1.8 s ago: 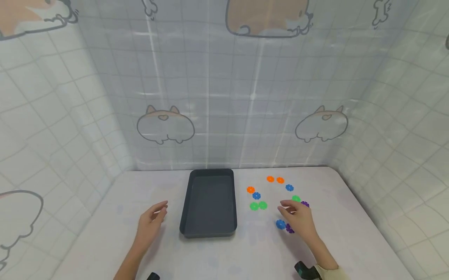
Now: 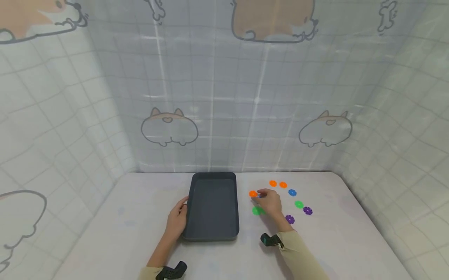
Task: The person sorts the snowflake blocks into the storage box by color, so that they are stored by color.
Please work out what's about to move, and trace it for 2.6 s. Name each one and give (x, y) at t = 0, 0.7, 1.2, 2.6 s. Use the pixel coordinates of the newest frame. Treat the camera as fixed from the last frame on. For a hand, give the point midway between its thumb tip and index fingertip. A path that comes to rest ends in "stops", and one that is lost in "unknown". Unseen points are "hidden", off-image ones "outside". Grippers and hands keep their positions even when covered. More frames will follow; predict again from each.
orange snowflake block: (253, 194) (253, 194) (253, 193) (223, 179)
right hand: (250, 197) (248, 197) (249, 196) (218, 177)

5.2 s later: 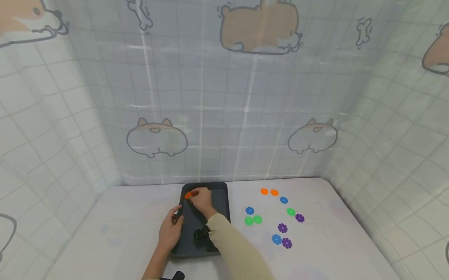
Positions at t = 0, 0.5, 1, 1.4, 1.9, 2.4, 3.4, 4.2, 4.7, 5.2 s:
right hand: (182, 197) (182, 197) (182, 197) (182, 197) (182, 197) (186, 192) (240, 201) (262, 198) stops

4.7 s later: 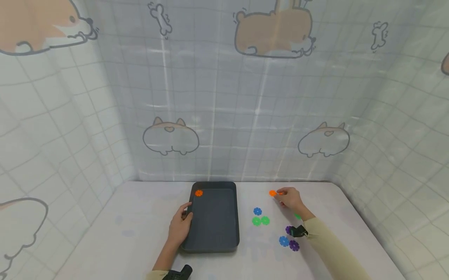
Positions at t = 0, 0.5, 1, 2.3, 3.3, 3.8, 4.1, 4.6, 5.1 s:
orange snowflake block: (273, 193) (273, 193) (273, 192) (235, 192) (213, 189) (208, 188) (209, 189) stops
right hand: (271, 196) (270, 196) (270, 195) (232, 190) (209, 187) (204, 186) (205, 188) stops

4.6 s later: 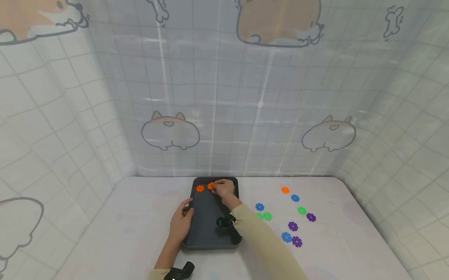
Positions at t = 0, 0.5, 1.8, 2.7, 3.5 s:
right hand: (206, 185) (204, 187) (205, 189) (207, 185) (244, 169)

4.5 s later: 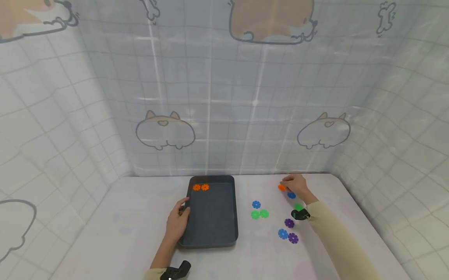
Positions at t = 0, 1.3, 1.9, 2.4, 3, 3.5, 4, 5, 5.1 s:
orange snowflake block: (281, 187) (282, 187) (278, 189) (263, 190) (245, 189) (233, 187) (220, 186) (214, 184) (214, 184)
right hand: (277, 183) (278, 189) (275, 188) (260, 188) (240, 188) (229, 186) (215, 185) (209, 182) (209, 182)

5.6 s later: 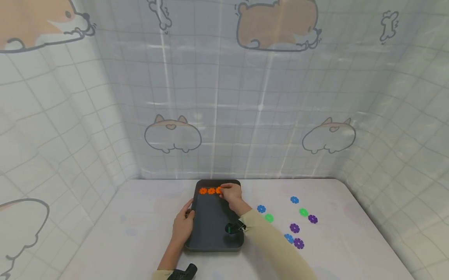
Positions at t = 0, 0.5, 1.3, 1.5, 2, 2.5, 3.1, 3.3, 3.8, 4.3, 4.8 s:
right hand: (214, 189) (214, 189) (214, 190) (214, 191) (214, 191) (214, 191) (214, 192) (214, 192) (209, 192) (228, 212) (264, 226)

